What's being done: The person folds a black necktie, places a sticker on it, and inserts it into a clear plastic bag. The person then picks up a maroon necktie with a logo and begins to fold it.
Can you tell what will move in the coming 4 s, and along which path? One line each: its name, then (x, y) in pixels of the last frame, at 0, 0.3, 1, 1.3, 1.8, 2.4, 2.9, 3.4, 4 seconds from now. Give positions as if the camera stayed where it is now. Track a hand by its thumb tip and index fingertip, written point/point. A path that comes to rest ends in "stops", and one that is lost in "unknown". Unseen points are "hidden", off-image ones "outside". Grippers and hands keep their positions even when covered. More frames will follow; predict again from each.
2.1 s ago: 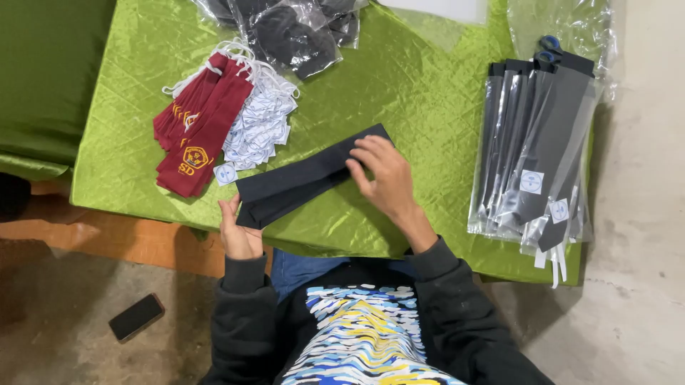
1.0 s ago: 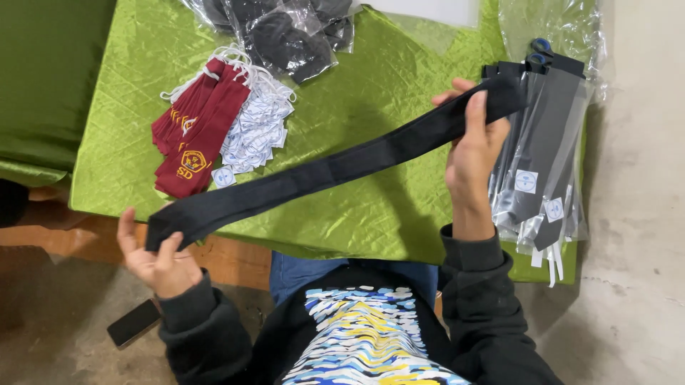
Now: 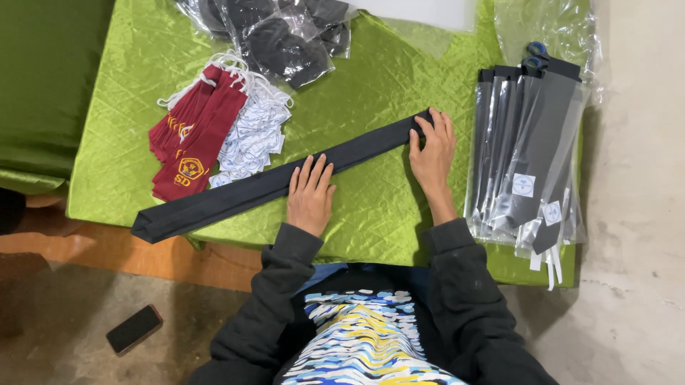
black necktie: (289, 178) (290, 176) (289, 177) (286, 182) (311, 171) (309, 173) (308, 174) (303, 176) (313, 175)
left hand: (332, 186)/(331, 166) (324, 176)/(323, 162) (319, 171)/(319, 165) (317, 164)/(309, 163) (277, 180)/(263, 164) (296, 187)/(289, 166) (214, 186)/(195, 179) (162, 215)/(145, 219) (232, 191)/(208, 189)
right hand: (414, 131)/(417, 119) (414, 131)/(416, 120) (424, 134)/(421, 116) (417, 133)/(416, 128) (457, 102)/(461, 92) (306, 200)/(300, 173) (387, 138)/(396, 116) stops

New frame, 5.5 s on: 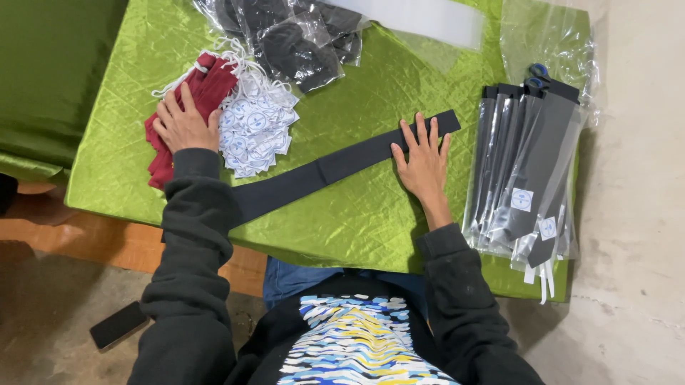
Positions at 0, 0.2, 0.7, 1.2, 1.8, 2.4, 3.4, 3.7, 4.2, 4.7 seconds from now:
black necktie: (319, 172) (319, 174) (318, 175) (315, 169) (311, 178) (311, 178) (311, 178) (312, 176) (307, 179) (306, 180)
left hand: (217, 112)/(182, 85) (230, 126)/(187, 93) (251, 210)/(235, 184) (218, 207)/(216, 203) (203, 241)/(206, 207) (293, 201)/(288, 181) (265, 199)/(254, 183) (206, 209)/(193, 203) (186, 215)/(142, 211) (168, 216)/(140, 221)
right hand: (393, 144)/(402, 123) (393, 144)/(402, 123) (430, 135)/(449, 111) (454, 125)/(452, 119) (445, 135)/(439, 124) (313, 206)/(306, 181) (426, 134)/(444, 116) (424, 132)/(444, 117) (423, 133)/(449, 113) (432, 128)/(451, 114)

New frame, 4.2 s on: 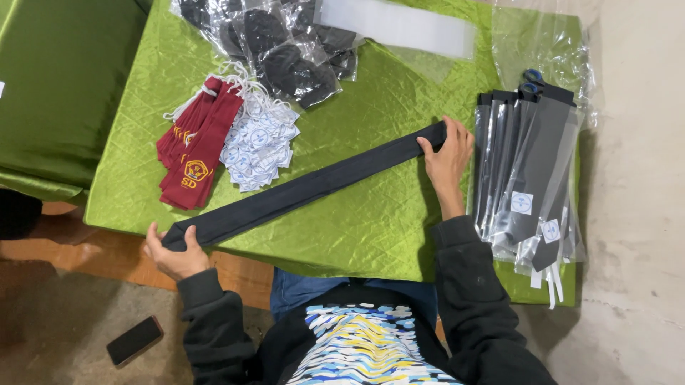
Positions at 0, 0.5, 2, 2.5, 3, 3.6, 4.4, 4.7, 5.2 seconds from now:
black necktie: (307, 187) (306, 189) (303, 190) (309, 189) (309, 189) (311, 188) (308, 189) (309, 189) (321, 188)
left hand: (194, 226)/(153, 222) (176, 227)/(151, 232) (176, 225)/(137, 224) unknown
right hand: (419, 138)/(443, 118) (427, 133)/(445, 119) (436, 143)/(452, 130) (440, 145)/(453, 132) (440, 145)/(451, 132) (439, 145)/(450, 131) (440, 145)/(451, 132) (442, 146)/(452, 133) (444, 148)/(472, 130)

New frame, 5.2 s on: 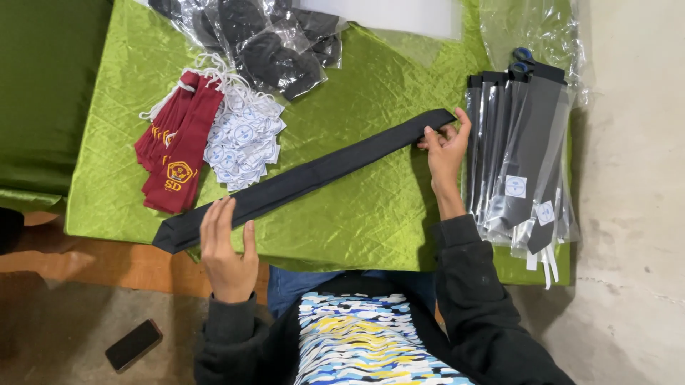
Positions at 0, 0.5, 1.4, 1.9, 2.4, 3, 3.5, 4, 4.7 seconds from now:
left hand: (245, 220)/(231, 201) (270, 219)/(259, 204) (331, 202)/(321, 176) (329, 203)/(319, 178) (294, 212)/(277, 188) (274, 215)/(257, 194) stops
right hand: (430, 128)/(458, 109) (419, 123)/(427, 111) (351, 170)/(352, 144) (420, 124)/(440, 101) (432, 117)/(452, 96) (420, 132)/(453, 111) (586, 124)/(594, 116) (562, 128)/(561, 120) (560, 128)/(569, 109)

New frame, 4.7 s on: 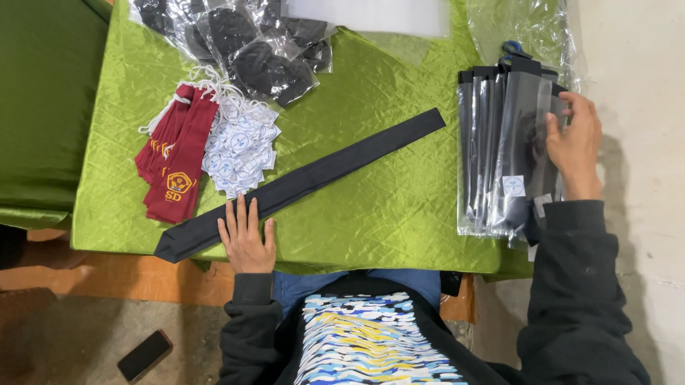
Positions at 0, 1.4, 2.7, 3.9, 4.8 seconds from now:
left hand: (270, 219)/(254, 199) (187, 225)/(176, 238) (329, 185)/(330, 175) (338, 199)/(318, 177) (333, 200)/(314, 179)
right hand: (550, 117)/(557, 98) (358, 169)/(364, 146) (439, 111)/(437, 104) (404, 130)/(425, 111) (426, 113)/(435, 96)

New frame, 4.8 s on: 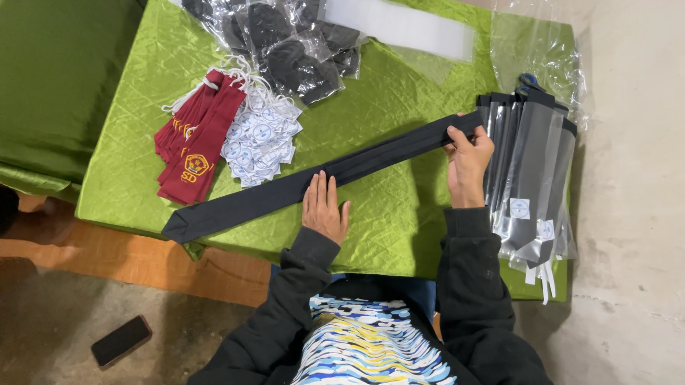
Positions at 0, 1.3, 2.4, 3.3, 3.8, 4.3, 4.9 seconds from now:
black necktie: (323, 176) (398, 186) (357, 195) (352, 195) (396, 163) (388, 180) (380, 201)
left hand: (348, 202)/(332, 179) (321, 205)/(321, 189) (297, 213)/(282, 196) (343, 228)/(341, 216) (380, 234)/(376, 218) (376, 239)/(367, 223) (366, 265)/(360, 245)
right hand: (448, 130)/(458, 116) (463, 140)/(471, 129) (380, 199)/(378, 193) (384, 200)/(398, 179) (417, 195)/(417, 189) (382, 203)/(383, 191) (392, 156)/(374, 155)

